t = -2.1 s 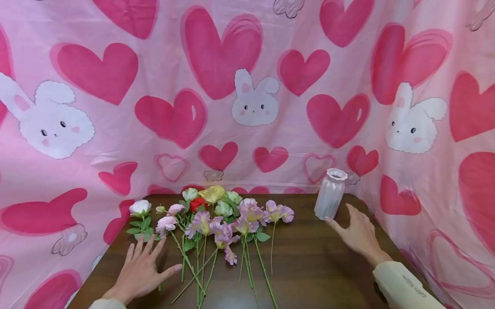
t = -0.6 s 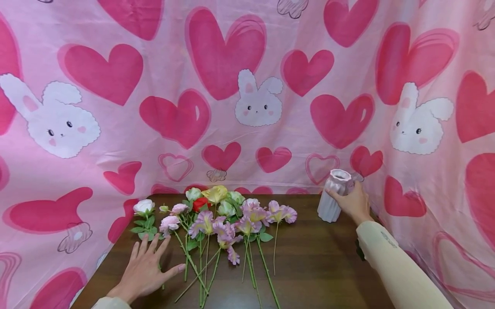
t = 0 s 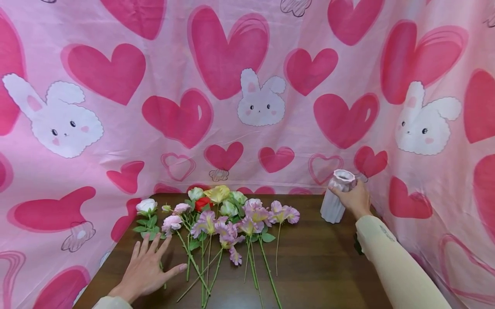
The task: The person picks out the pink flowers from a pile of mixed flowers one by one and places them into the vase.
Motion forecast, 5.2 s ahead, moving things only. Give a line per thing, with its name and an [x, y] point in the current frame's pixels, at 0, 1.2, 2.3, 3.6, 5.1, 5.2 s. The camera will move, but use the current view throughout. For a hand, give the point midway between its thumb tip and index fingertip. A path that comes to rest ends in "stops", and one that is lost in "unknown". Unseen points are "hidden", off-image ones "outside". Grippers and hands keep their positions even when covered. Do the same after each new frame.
pale pink ribbed vase: [336, 197] [331, 201] [322, 211] stops
right hand: [345, 184] [340, 191] [331, 202] [327, 207] [314, 243] [314, 243]

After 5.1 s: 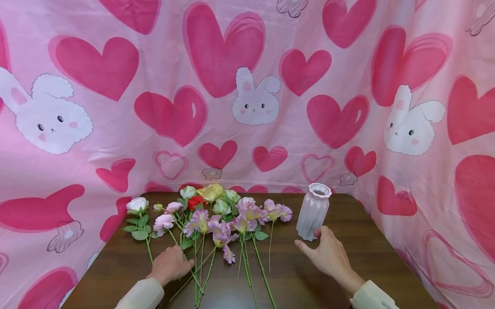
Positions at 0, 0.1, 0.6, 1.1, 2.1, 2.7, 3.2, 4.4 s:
light pink rose stem with bud: [171, 221] [171, 221] [174, 216] [172, 192] [186, 184] [206, 185] [218, 186] [249, 186]
left hand: [185, 269] [184, 270] [174, 265] [175, 248] [196, 241] [212, 243] [221, 245] [243, 247]
right hand: [307, 241] [307, 241] [306, 242] [305, 243] [300, 242] [293, 243] [287, 245] [272, 243]

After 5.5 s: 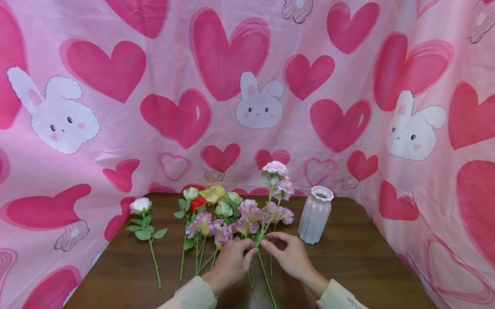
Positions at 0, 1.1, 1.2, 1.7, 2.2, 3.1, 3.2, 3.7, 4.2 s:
light pink rose stem with bud: [275, 191] [283, 192] [283, 191] [300, 180] [313, 172] [329, 162] [331, 161] [345, 153] [360, 143]
left hand: [257, 255] [262, 257] [262, 255] [250, 254] [235, 252] [216, 254] [214, 254] [210, 253] [209, 253]
right hand: [263, 242] [266, 243] [268, 241] [283, 229] [294, 221] [308, 210] [310, 208] [320, 200] [332, 189]

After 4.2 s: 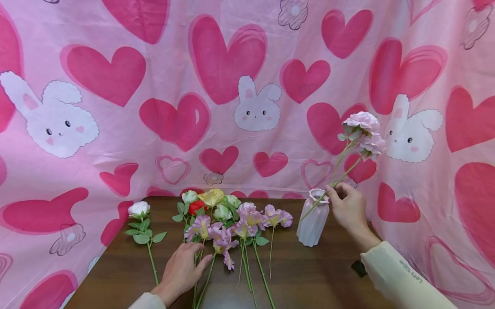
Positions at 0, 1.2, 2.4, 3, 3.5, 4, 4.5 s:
light pink rose stem with bud: [357, 145] [382, 137] [341, 180] stops
left hand: [208, 257] [207, 258] [207, 259] [203, 261] [196, 269] [194, 283] [198, 283]
right hand: [330, 191] [346, 179] [326, 199] [323, 203] [318, 213] [312, 227] [312, 233]

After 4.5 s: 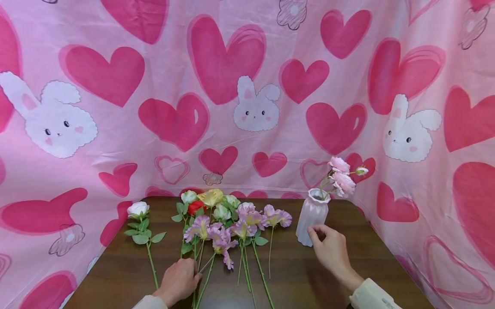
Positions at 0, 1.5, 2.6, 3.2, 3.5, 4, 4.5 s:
pink-purple iris stem: [200, 229] [206, 213] [225, 210] [237, 212] [243, 212] [256, 212] [269, 215]
left hand: [197, 283] [198, 263] [217, 262] [228, 262] [232, 263] [240, 262] [248, 263]
right hand: [310, 233] [300, 250] [292, 255] [290, 256] [289, 255] [287, 256] [280, 254]

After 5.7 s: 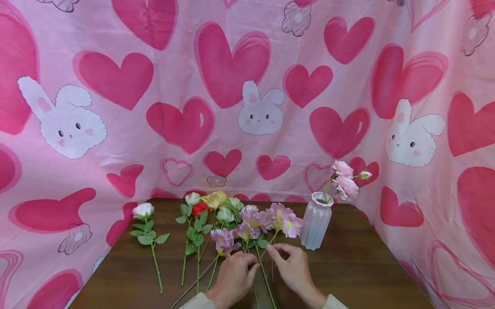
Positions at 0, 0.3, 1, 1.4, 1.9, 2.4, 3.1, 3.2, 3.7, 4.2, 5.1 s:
pink-purple iris stem: [282, 222] [285, 224] [293, 221] [303, 211] [314, 198] [331, 184] [357, 165] [357, 167] [350, 172] [334, 182] [319, 191]
left hand: [260, 269] [261, 271] [260, 273] [248, 269] [235, 269] [227, 267] [222, 269] stops
right hand: [268, 251] [269, 251] [277, 247] [286, 238] [300, 222] [317, 205] [343, 182] [344, 179] [340, 187] [327, 197] [323, 207]

